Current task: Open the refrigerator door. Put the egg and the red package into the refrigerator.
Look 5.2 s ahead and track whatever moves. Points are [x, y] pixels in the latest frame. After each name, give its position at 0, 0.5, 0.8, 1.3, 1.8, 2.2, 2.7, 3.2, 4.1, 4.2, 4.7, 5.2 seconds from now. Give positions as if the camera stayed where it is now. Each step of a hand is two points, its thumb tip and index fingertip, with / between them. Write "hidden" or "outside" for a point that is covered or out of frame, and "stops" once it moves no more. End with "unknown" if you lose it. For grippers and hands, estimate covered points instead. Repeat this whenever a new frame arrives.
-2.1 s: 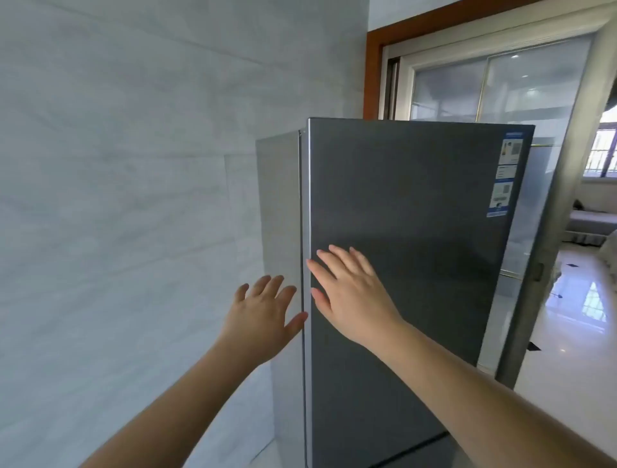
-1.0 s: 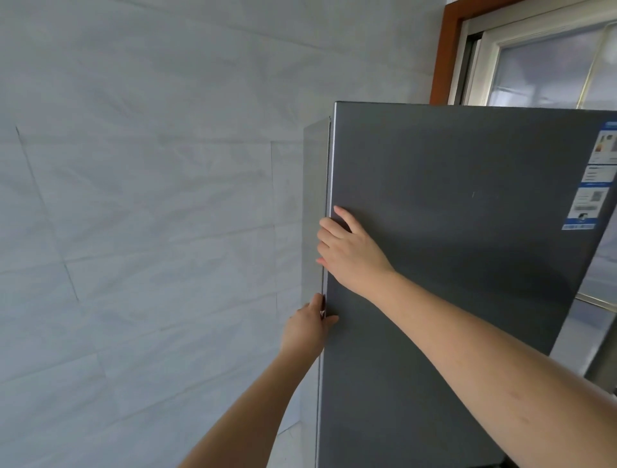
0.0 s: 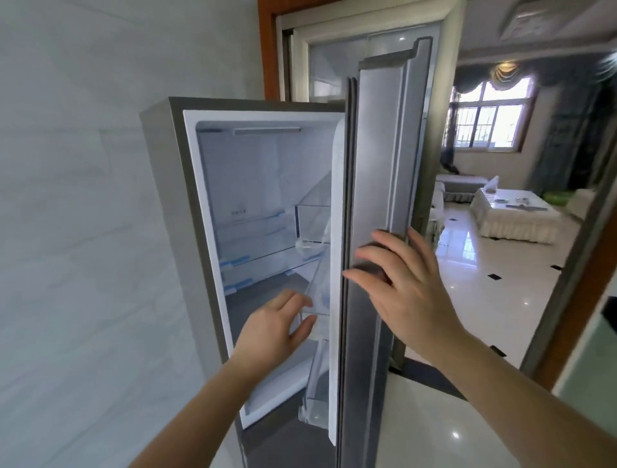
gray upper refrigerator door: [371, 256] [473, 266] [479, 256] [505, 241] [505, 241] [505, 241] [505, 241] [505, 241] [505, 241] [505, 241] [505, 241] hidden
left hand: [313, 316]/[309, 306] [426, 340]/[424, 324] [471, 337]/[484, 312] [469, 309]/[472, 276] [482, 304]/[485, 268] [474, 312]/[467, 275] [377, 348]/[344, 312] [314, 377]/[291, 330] outside outside unknown
right hand: [367, 267]/[355, 261] [549, 298]/[538, 271] [520, 337]/[517, 302] [540, 318]/[540, 289] [543, 311]/[548, 278] [529, 306]/[540, 274] [447, 323]/[441, 298] [370, 349]/[368, 320] outside outside unknown

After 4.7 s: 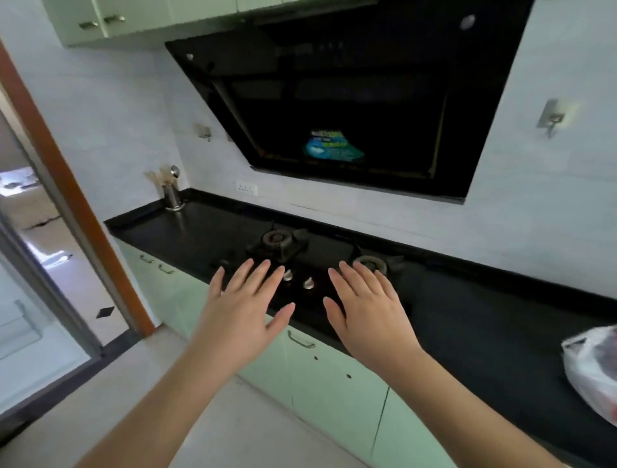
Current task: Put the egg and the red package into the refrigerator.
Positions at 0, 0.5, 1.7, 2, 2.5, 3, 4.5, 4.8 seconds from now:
left hand: [289, 304]/[276, 275] [442, 290]/[430, 263] outside outside outside outside outside outside
right hand: [327, 296]/[333, 271] [483, 297]/[491, 275] outside outside outside outside outside outside

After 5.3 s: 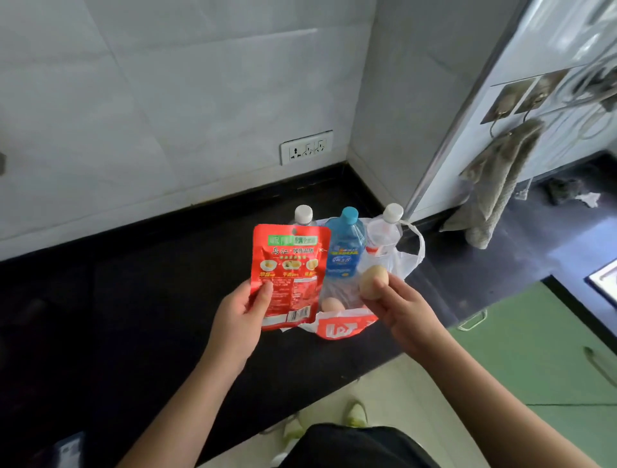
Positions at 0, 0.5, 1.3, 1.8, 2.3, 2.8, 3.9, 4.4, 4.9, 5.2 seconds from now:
red food package: [288, 276] [278, 307] outside hidden hidden hidden hidden hidden hidden hidden
light brown egg: [373, 282] [392, 289] [237, 446] hidden hidden hidden hidden hidden hidden hidden
left hand: [273, 280]/[279, 282] [271, 311]/[272, 304] outside unknown
right hand: [374, 280]/[363, 274] [405, 283]/[383, 279] [245, 446]/[221, 438] unknown

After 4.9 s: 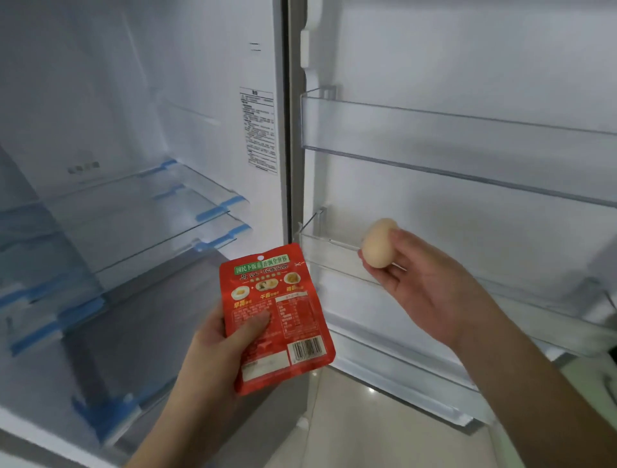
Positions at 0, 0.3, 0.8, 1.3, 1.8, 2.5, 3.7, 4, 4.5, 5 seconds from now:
red food package: [276, 317] [278, 292] [284, 299] [285, 307] [284, 316] [235, 358] [162, 382] [158, 366] [144, 363] [144, 364]
light brown egg: [380, 243] [409, 224] [413, 250] [408, 261] stops
left hand: [268, 312]/[264, 297] [271, 288]/[271, 272] [281, 290]/[278, 279] [282, 300]/[277, 287] [281, 308]/[275, 296] [232, 360]/[217, 342] [126, 402]/[130, 396] [128, 378]/[135, 375] [118, 368]/[128, 363] [158, 397]/[147, 375]
right hand: [392, 234]/[373, 229] [412, 215]/[402, 208] [406, 261]/[402, 238] [406, 268]/[393, 251] [405, 252]/[396, 236] [274, 301]/[268, 281] [176, 369]/[173, 366] [170, 350]/[167, 349] [162, 337]/[159, 345] [168, 382]/[157, 368]

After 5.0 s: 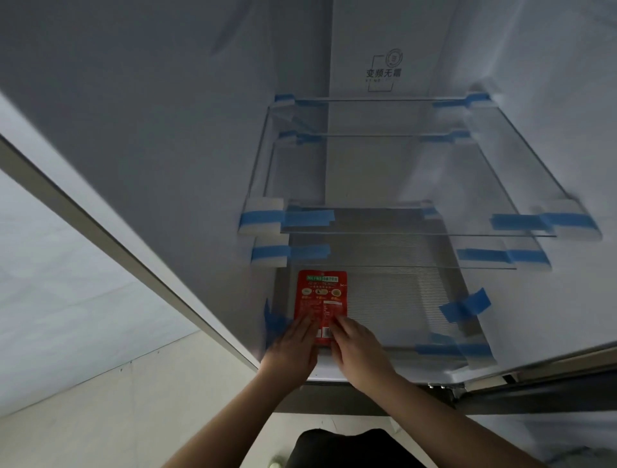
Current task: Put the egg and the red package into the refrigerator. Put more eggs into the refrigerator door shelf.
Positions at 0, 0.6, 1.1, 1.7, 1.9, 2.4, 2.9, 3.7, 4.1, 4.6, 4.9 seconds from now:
left hand: [317, 352]/[319, 322] [314, 331]/[316, 300] [317, 343]/[319, 308] [317, 421]/[331, 374] [339, 467]/[355, 410] outside unknown
right hand: [330, 347]/[329, 323] [329, 327]/[331, 303] [337, 345]/[342, 316] [337, 435]/[358, 405] outside/[383, 446] outside unknown

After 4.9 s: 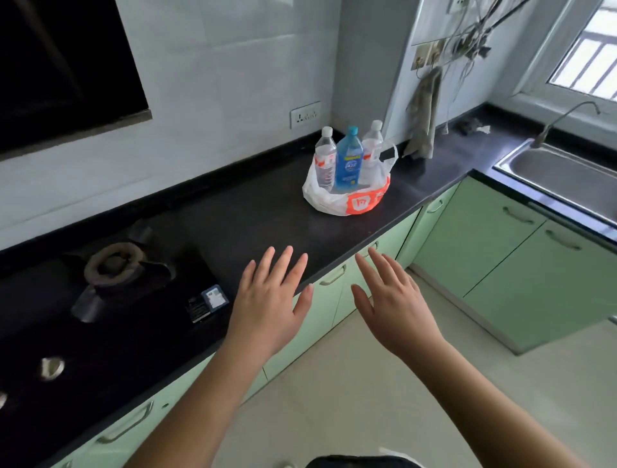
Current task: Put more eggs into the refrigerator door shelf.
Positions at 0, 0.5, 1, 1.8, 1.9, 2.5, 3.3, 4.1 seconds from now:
light brown egg: hidden hidden [350, 195] [350, 195] [350, 195] [349, 196] [355, 183] [358, 155]
light brown egg: hidden hidden [364, 166] hidden hidden hidden [337, 182] [335, 162]
left hand: [307, 286]/[300, 261] [364, 201]/[359, 180] [376, 181]/[362, 172] [349, 181]/[343, 174] [348, 181]/[343, 176] [336, 199]/[334, 193] [339, 185]/[333, 174] [334, 152]/[327, 164]
right hand: [354, 285]/[359, 251] [403, 213]/[405, 194] [401, 178]/[399, 167] [361, 183]/[357, 171] [360, 180]/[353, 169] [349, 196]/[346, 195] [354, 185]/[348, 180] [361, 151]/[350, 156]

